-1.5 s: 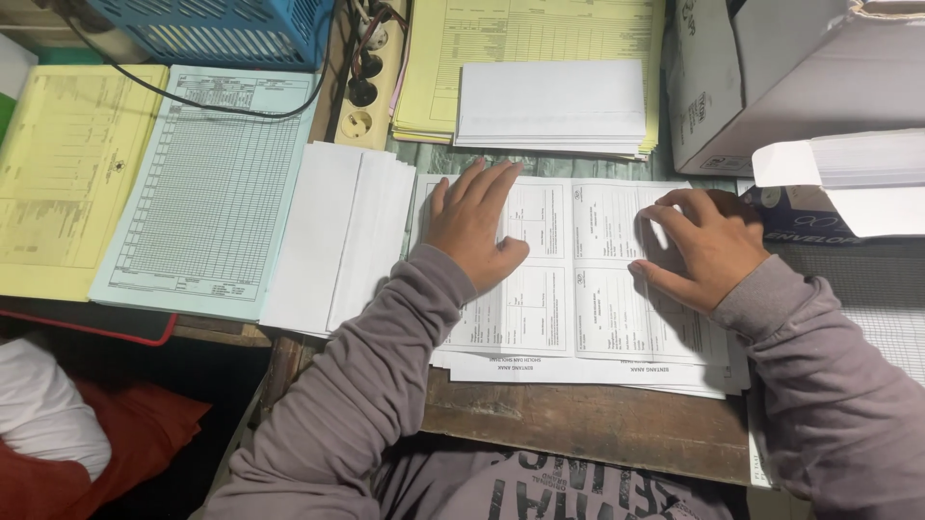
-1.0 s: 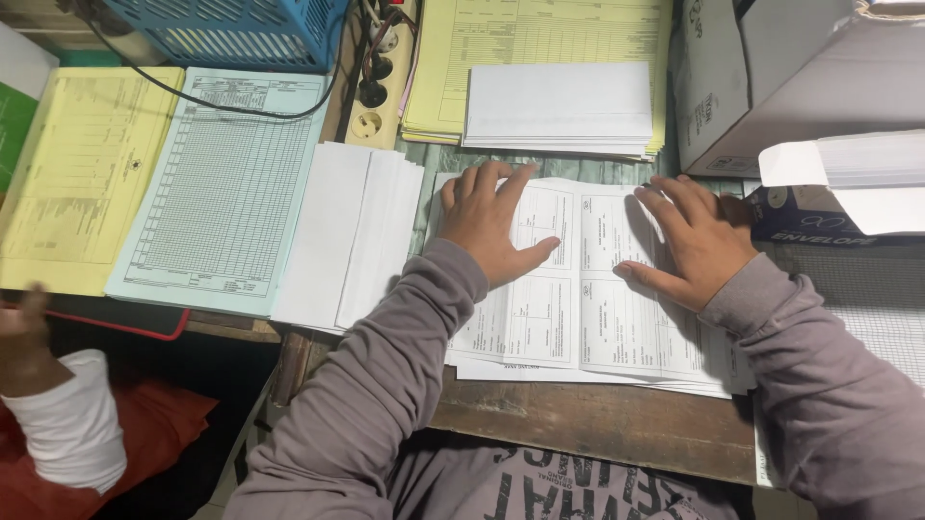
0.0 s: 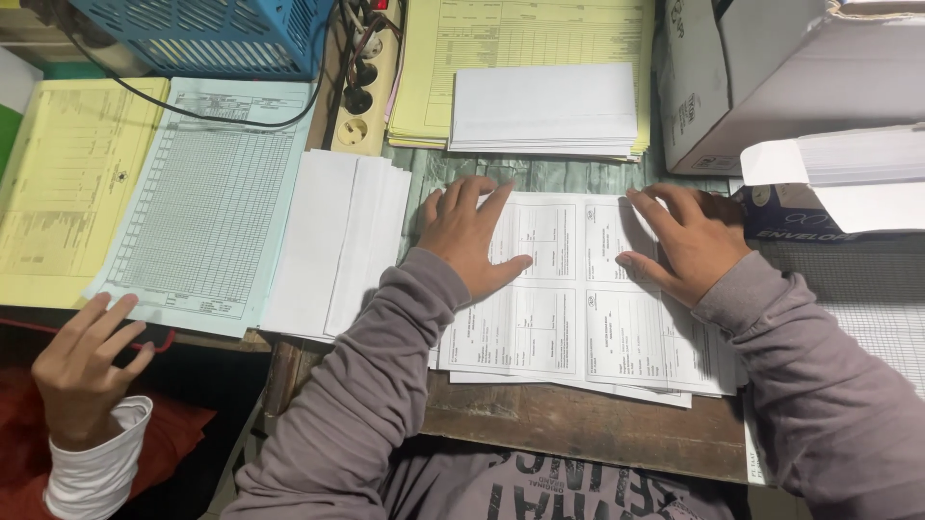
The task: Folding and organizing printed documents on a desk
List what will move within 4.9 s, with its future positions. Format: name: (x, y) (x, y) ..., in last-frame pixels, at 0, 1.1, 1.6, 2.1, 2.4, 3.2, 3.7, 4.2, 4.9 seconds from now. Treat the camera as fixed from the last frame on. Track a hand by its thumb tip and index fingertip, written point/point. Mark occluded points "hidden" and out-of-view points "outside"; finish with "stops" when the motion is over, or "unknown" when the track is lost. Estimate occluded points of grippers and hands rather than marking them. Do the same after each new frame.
left hand: (529, 260)/(511, 187) (571, 324)/(536, 231) (541, 275)/(478, 207) (529, 299)/(483, 213) (546, 383)/(547, 261) (526, 384)/(571, 320) (524, 388)/(572, 323) (525, 387)/(572, 324) (438, 296)/(419, 209)
right hand: (622, 261)/(632, 194) (600, 305)/(645, 229) (630, 289)/(669, 222) (622, 288)/(641, 236) (613, 279)/(637, 231) (568, 230)/(590, 193) (586, 233)/(601, 193) (585, 232)/(601, 198) (686, 299)/(675, 270)

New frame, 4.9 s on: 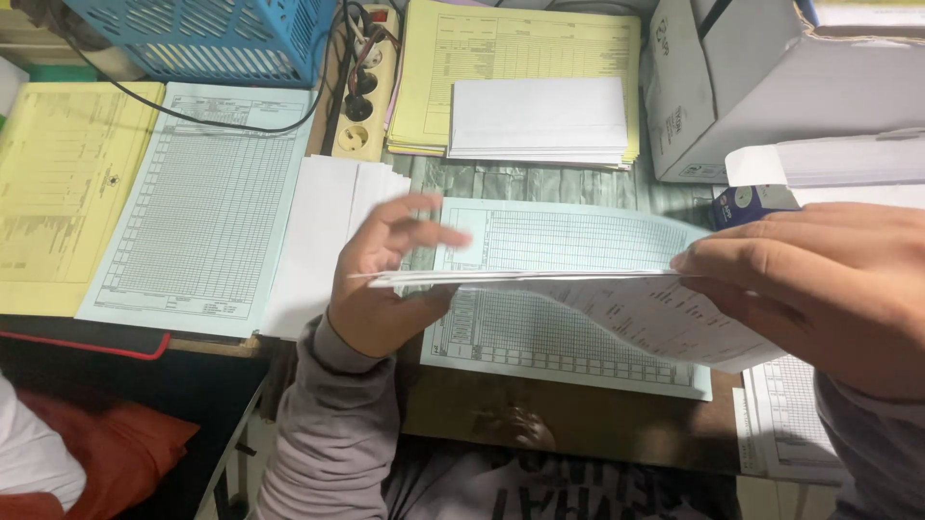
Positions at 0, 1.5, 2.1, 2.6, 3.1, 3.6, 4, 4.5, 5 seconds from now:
stack of white printed forms: (593, 286) (530, 355) (559, 343) (598, 340) (606, 344) (608, 332) (585, 317) (570, 305) (571, 308)
left hand: (455, 291)/(438, 205) (421, 321)/(411, 273) (430, 330)/(410, 272) (479, 325)/(437, 267) (516, 356)/(471, 272) (521, 366)/(477, 263) (506, 335)/(458, 254) (505, 331)/(470, 269) (565, 303)/(521, 206)
right hand: (700, 286)/(689, 259) (676, 351)/(721, 235) (715, 298)/(710, 295) (756, 310)/(750, 269) (744, 301)/(739, 259) (763, 278)/(764, 255) (743, 269)/(737, 241) (679, 254)/(687, 209) (673, 262)/(686, 203)

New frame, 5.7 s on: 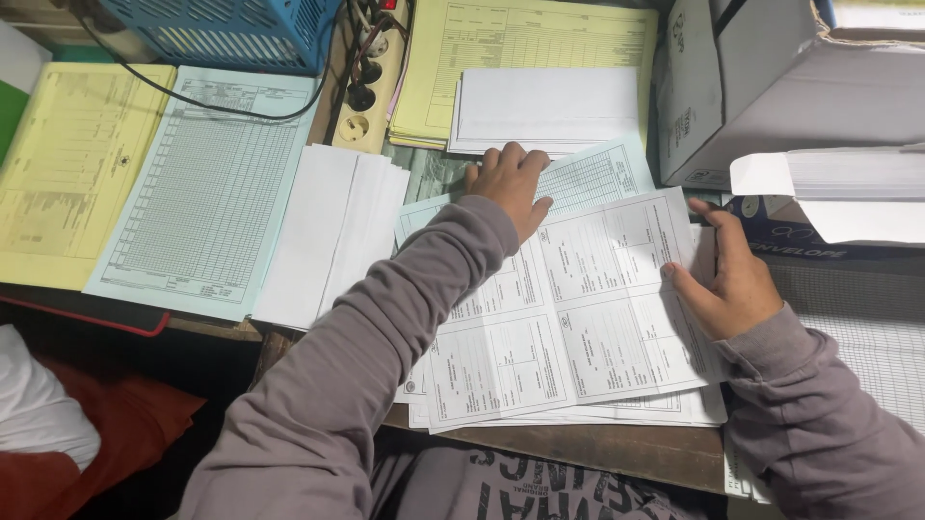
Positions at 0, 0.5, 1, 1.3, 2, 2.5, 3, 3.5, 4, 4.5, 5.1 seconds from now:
stack of white printed forms: (556, 311) (559, 309) (556, 322) (556, 325) (547, 333) (545, 335) (580, 281) (601, 217) (602, 221) (608, 198) (596, 192)
light blue grid sheet: (564, 188) (579, 190) (595, 203) (599, 203) (588, 212) (587, 210) (605, 164) (618, 105) (646, 116) (599, 113) hidden
left hand: (548, 200)/(544, 170) (548, 179)/(553, 190) (593, 255)/(569, 188) (587, 265)/(568, 190) (544, 258)/(555, 212) (542, 259)/(551, 189) (427, 239)/(425, 187) (449, 214)/(438, 169) (449, 217)/(406, 171) (451, 213)/(427, 178) (449, 208)/(439, 173)
right hand: (672, 271)/(697, 212) (672, 270)/(695, 211) (662, 299)/(683, 247) (661, 298)/(680, 245) (667, 281)/(684, 232) (648, 288)/(651, 245) (726, 250)/(768, 285) (819, 257)/(842, 281) (755, 237)/(830, 192) (722, 238)/(767, 196) (728, 243)/(768, 193)

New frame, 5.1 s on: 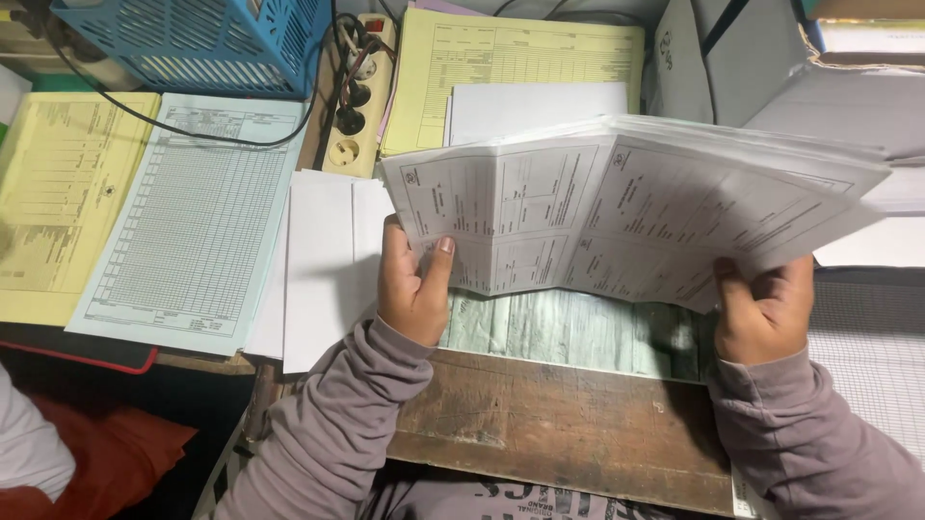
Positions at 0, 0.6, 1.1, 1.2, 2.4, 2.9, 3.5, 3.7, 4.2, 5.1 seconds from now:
stack of white printed forms: (593, 217) (569, 263) (545, 311) (547, 312) (557, 316) stops
white envelope: (538, 110) (538, 110) (538, 110) (538, 110) (538, 110) (538, 110) (538, 110) (538, 110) (538, 110) (536, 148)
left hand: (444, 237)/(433, 201) (442, 250)/(436, 192) (444, 296)/(430, 233) (446, 296)/(429, 230) (551, 395)/(573, 304) (550, 396)/(549, 287) (585, 410)/(587, 283) (580, 407)/(585, 293) (575, 410)/(575, 311) (539, 265)/(507, 217)
right hand: (726, 262)/(763, 213) (714, 289)/(749, 232) (670, 335)/(652, 246) (669, 338)/(644, 261) (678, 345)/(661, 266) (569, 355)/(573, 274) (595, 374)/(604, 262) (595, 374)/(604, 262) (578, 277)/(574, 206) (583, 225)/(574, 220)

